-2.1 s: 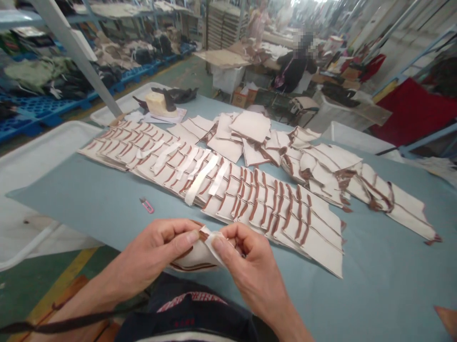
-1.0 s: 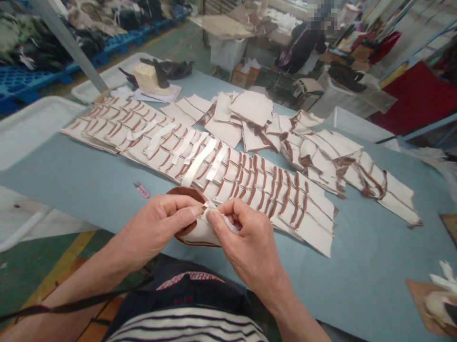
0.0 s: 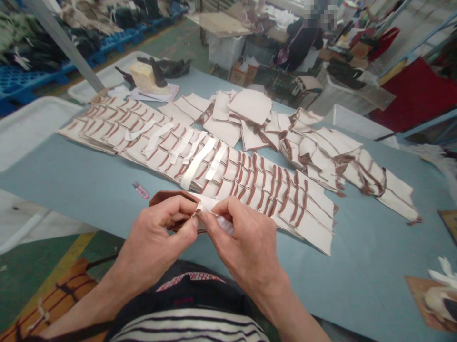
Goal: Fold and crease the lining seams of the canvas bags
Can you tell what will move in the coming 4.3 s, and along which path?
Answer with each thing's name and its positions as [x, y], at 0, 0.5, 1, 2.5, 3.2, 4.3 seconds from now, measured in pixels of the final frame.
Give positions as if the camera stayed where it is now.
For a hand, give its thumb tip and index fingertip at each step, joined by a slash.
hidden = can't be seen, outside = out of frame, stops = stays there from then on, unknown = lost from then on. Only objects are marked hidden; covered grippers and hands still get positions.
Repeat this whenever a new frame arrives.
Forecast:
cream canvas bag with brown lining: [187, 209] [200, 222] [204, 266] [206, 273] [204, 272] [198, 298]
white fabric strip: [214, 211] [203, 217] [217, 270] [214, 282] [219, 286] [200, 317]
left hand: [200, 217]/[200, 223] [195, 227]/[200, 236] [206, 238]/[208, 240] [191, 224]/[213, 238] [204, 222]/[186, 244] [187, 246]/[165, 274]
right hand: [205, 210]/[212, 220] [190, 230]/[213, 225] [201, 235]/[213, 236] [213, 238]/[224, 240] [226, 240]/[213, 251] [198, 254]/[217, 269]

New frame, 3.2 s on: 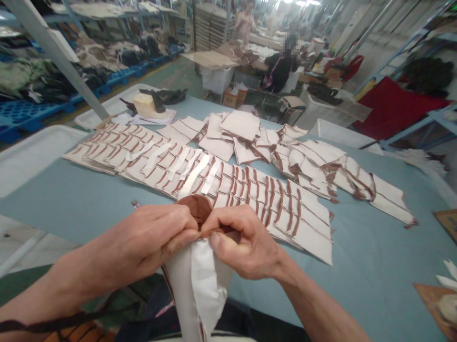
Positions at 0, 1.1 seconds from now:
cream canvas bag with brown lining: [194, 271] [189, 297]
white fabric strip: [207, 283] [191, 314]
left hand: [193, 227]/[179, 248] [180, 251]/[160, 277]
right hand: [213, 242]/[202, 253] [188, 255]/[207, 271]

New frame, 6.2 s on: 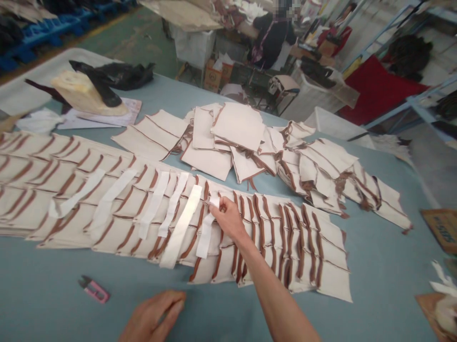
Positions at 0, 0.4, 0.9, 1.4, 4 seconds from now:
white fabric strip: [206, 229] [216, 293] outside hidden outside
left hand: [178, 296]/[184, 300] [199, 301]/[211, 270] outside unknown
right hand: [209, 205]/[215, 210] [206, 322]/[196, 274] outside unknown

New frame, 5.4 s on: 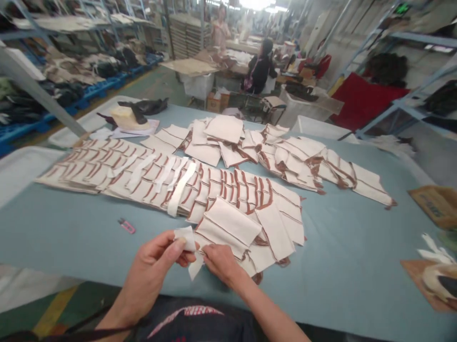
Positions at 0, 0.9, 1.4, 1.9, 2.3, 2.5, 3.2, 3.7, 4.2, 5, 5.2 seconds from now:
white fabric strip: [188, 245] [210, 250] [236, 232] [262, 246] [283, 240] [273, 236] [207, 261] [206, 285] [212, 287] [221, 290] [219, 288]
cream canvas bag with brown lining: [227, 228] [231, 228] [231, 228] [229, 233] [230, 236] [235, 244] [204, 283] [205, 317] [207, 320] [206, 307] [208, 304]
left hand: [187, 241]/[191, 249] [209, 254]/[216, 252] [213, 238]/[209, 224] [215, 212]/[211, 207] [213, 217]/[208, 214] [220, 232]/[214, 239] [183, 288]/[189, 299] [184, 295]/[187, 319] [186, 307]/[189, 334] [192, 293]/[203, 309] [193, 290]/[198, 312]
right hand: [199, 256]/[204, 260] [211, 245]/[208, 259] [237, 227]/[234, 238] [271, 232]/[268, 244] [282, 226]/[282, 235] [272, 228]/[271, 235] [208, 259]/[212, 270] [185, 305]/[201, 295] [189, 302]/[205, 301] [202, 289]/[210, 288] [204, 286]/[208, 284]

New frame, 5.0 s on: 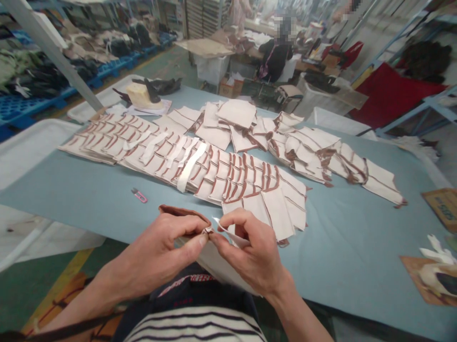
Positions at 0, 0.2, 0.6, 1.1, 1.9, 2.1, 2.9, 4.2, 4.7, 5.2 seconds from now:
white fabric strip: [228, 234] [227, 232] [230, 231] [229, 221] [230, 229] [232, 227] [228, 235] [237, 226] [218, 237] [208, 251]
cream canvas bag with brown lining: [213, 252] [215, 250] [216, 247] [215, 252] [217, 250] [217, 247] [204, 247] [227, 249] [218, 255] [214, 264]
left hand: [203, 234]/[212, 249] [204, 232]/[207, 250] [207, 229]/[204, 250] [203, 232]/[208, 249] [208, 230]/[201, 254] [204, 230]/[209, 249] [199, 242]/[210, 258] [200, 231]/[197, 250] [204, 226]/[192, 249] [209, 232]/[186, 252]
right hand: [212, 232]/[219, 231] [214, 230]/[218, 228] [219, 230]/[219, 225] [213, 223]/[223, 220] [218, 232]/[223, 227] [220, 229]/[226, 225] [209, 240]/[224, 229] [215, 232]/[231, 224] [217, 237]/[210, 234] [205, 232]/[209, 249]

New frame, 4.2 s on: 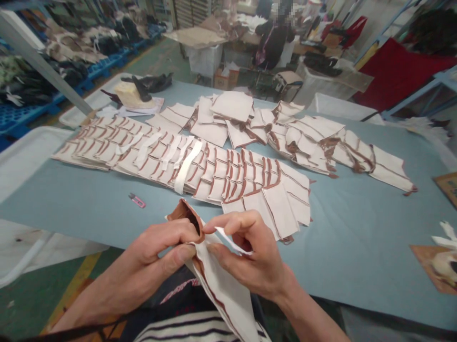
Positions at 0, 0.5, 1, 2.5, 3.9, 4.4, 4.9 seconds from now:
white fabric strip: [232, 241] [211, 253] [200, 272] [213, 245] [209, 231] [210, 231] [209, 227]
cream canvas bag with brown lining: [217, 278] [210, 284] [206, 297] [205, 300] [198, 252] stops
left hand: [192, 247]/[189, 269] [195, 242]/[184, 266] [201, 249]/[178, 271] [193, 261]/[174, 287] [189, 218]/[187, 246] [197, 227]/[189, 249] [199, 229]/[192, 251]
right hand: [208, 249]/[225, 239] [212, 252]/[202, 252] [196, 251]/[202, 269] [203, 253]/[207, 249] [201, 220]/[212, 238] [201, 219]/[212, 237] [203, 225]/[208, 233]

